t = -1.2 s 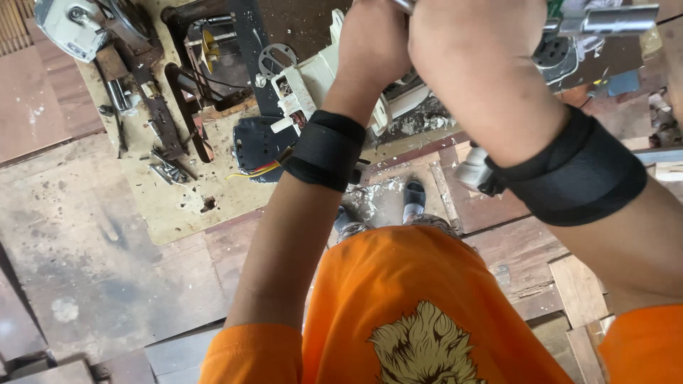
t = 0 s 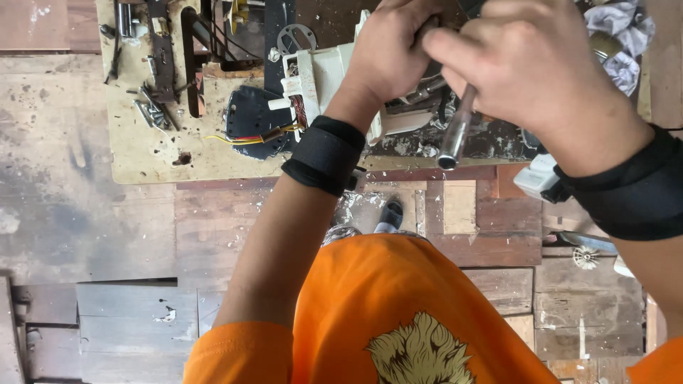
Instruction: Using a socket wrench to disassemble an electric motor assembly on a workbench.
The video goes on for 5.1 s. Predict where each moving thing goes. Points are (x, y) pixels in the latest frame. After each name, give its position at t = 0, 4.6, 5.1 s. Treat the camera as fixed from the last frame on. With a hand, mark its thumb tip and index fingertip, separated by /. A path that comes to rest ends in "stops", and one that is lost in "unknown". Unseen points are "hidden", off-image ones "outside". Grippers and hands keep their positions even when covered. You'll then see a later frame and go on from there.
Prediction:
Y-shaped socket wrench: (489, 37) hidden (506, 89)
white electric motor assembly: (347, 85) (340, 96) (362, 92)
left hand: (434, 27)/(440, 10) (431, 81)/(433, 70) (438, 71)/(441, 60)

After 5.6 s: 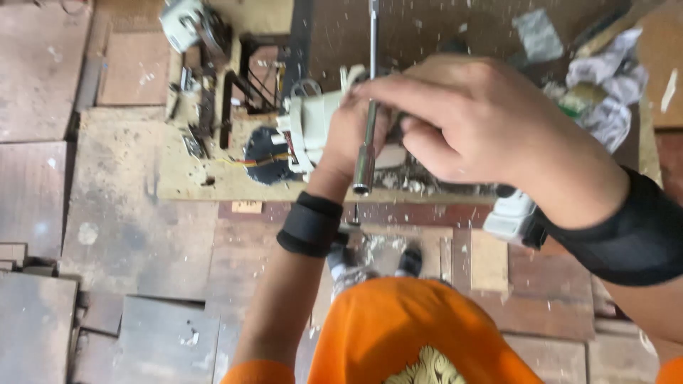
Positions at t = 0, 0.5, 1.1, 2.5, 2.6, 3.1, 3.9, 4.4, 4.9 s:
Y-shaped socket wrench: (372, 96) (379, 82) (387, 88) (412, 94) (416, 91) (420, 100) (397, 82) (385, 92) (392, 94)
white electric motor assembly: (329, 128) (323, 125) (327, 115) (334, 117) (332, 115) (334, 116) (337, 114) (333, 119) (331, 121)
left hand: (394, 122)/(398, 100) (390, 145)/(388, 94) (388, 138)/(386, 86) (396, 139)/(396, 69) (395, 140)/(396, 71) (394, 137)/(394, 64) (398, 140)/(394, 67) (407, 126)/(393, 73) (402, 130)/(392, 71)
right hand: (395, 135)/(366, 108) (369, 113)/(372, 95) (349, 91)/(372, 95) (405, 69)/(419, 46) (408, 68)/(416, 39) (401, 90)/(393, 83) (379, 74)/(372, 72) (385, 81)/(374, 75) (401, 91)/(403, 93)

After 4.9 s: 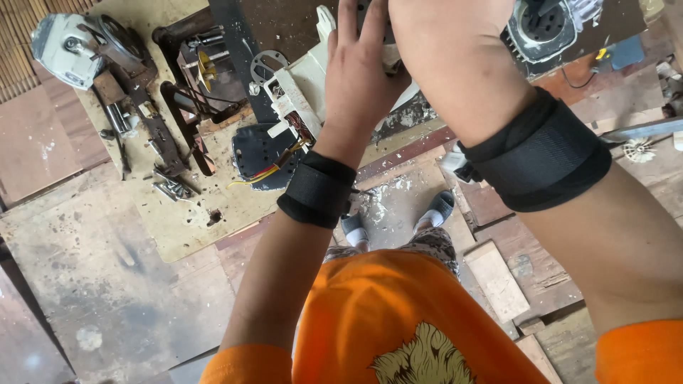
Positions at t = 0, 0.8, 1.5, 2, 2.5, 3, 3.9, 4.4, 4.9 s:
Y-shaped socket wrench: (434, 5) (450, 2) outside outside (438, 15) (429, 13) (434, 5) outside hidden
left hand: (406, 59)/outside (413, 60)/outside (416, 68)/outside (397, 45)/outside (410, 60)/outside (412, 73)/(402, 10) (415, 61)/outside (419, 40)/outside (423, 57)/(396, 6)
right hand: outside (422, 3)/(428, 3) outside outside (451, 7)/(449, 5) (439, 17)/(434, 18) (395, 14)/(399, 15) outside unknown

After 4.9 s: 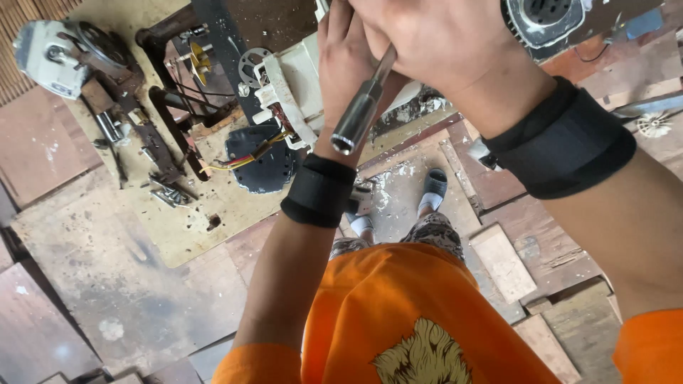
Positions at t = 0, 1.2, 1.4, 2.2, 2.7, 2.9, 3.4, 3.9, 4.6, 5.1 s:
Y-shaped socket wrench: hidden outside outside (511, 32) (547, 13) (559, 0) (450, 46) (399, 65) (392, 51) (392, 51)
white electric motor assembly: (315, 77) (348, 87) (354, 80) (366, 71) (383, 66) (373, 74) (337, 105) (315, 108) (307, 101) (312, 90)
left hand: (412, 47)/outside (413, 39)/outside (412, 36)/outside (402, 42)/outside (393, 45)/outside (396, 90)/outside (403, 91)/(391, 13) (385, 84)/(373, 29) (394, 64)/(389, 21) (391, 57)/(382, 16)

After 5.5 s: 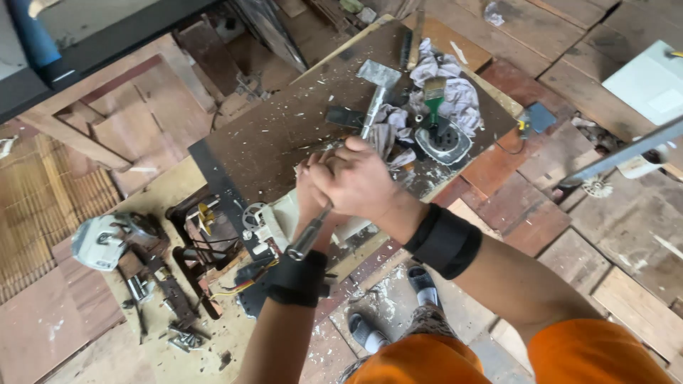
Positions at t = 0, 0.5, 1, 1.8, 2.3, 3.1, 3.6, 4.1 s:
Y-shaped socket wrench: (347, 176) (333, 168) (321, 162) (352, 145) (344, 140) (349, 140) (367, 143) (368, 149)
white electric motor assembly: (301, 215) (301, 212) (310, 213) (320, 210) (325, 206) (317, 205) (322, 213) (316, 211)
left hand: (352, 178)/(342, 160) (338, 156)/(327, 133) (333, 166)/(329, 150) (351, 157)/(332, 141) (347, 152)/(334, 141) (344, 149)/(330, 130) (364, 182)/(315, 137) (364, 191)/(310, 148)
right hand: (315, 178)/(324, 172) (326, 186)/(305, 150) (323, 116)/(320, 107) (365, 171)/(355, 118) (352, 164)/(360, 108) (341, 168)/(368, 115) (350, 164)/(351, 146) (359, 166)/(363, 162)

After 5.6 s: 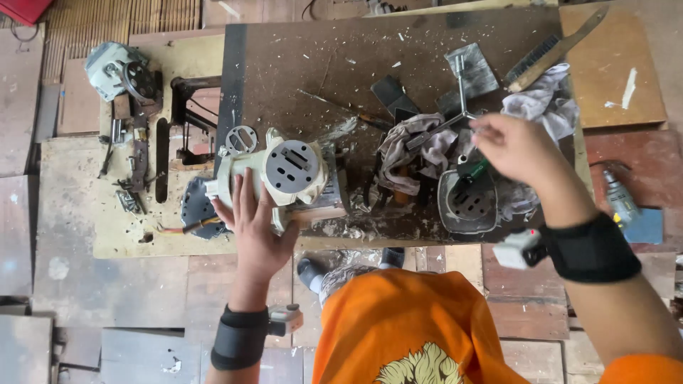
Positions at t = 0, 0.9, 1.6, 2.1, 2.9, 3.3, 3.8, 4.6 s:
Y-shaped socket wrench: (465, 114) (447, 115) stops
white electric motor assembly: (272, 183) (261, 184) (251, 188) stops
finned cylinder head cover: (468, 201) (468, 201) (468, 201) (460, 202) (489, 198) (369, 270) (331, 263) (389, 288)
left hand: (292, 219)/(263, 177) (289, 225)/(260, 180) (145, 218)/(142, 207) (153, 229)/(150, 215) (272, 234)/(265, 221) (366, 295)/(358, 232) (321, 273)/(320, 265) (161, 225)/(168, 217)
right hand: (475, 137)/(474, 122) (397, 217)/(397, 202) (347, 252)/(354, 235) (444, 224)/(501, 201) (533, 198)/(488, 183) (402, 259)/(382, 248) (413, 233)/(409, 225) (399, 313)/(418, 290)

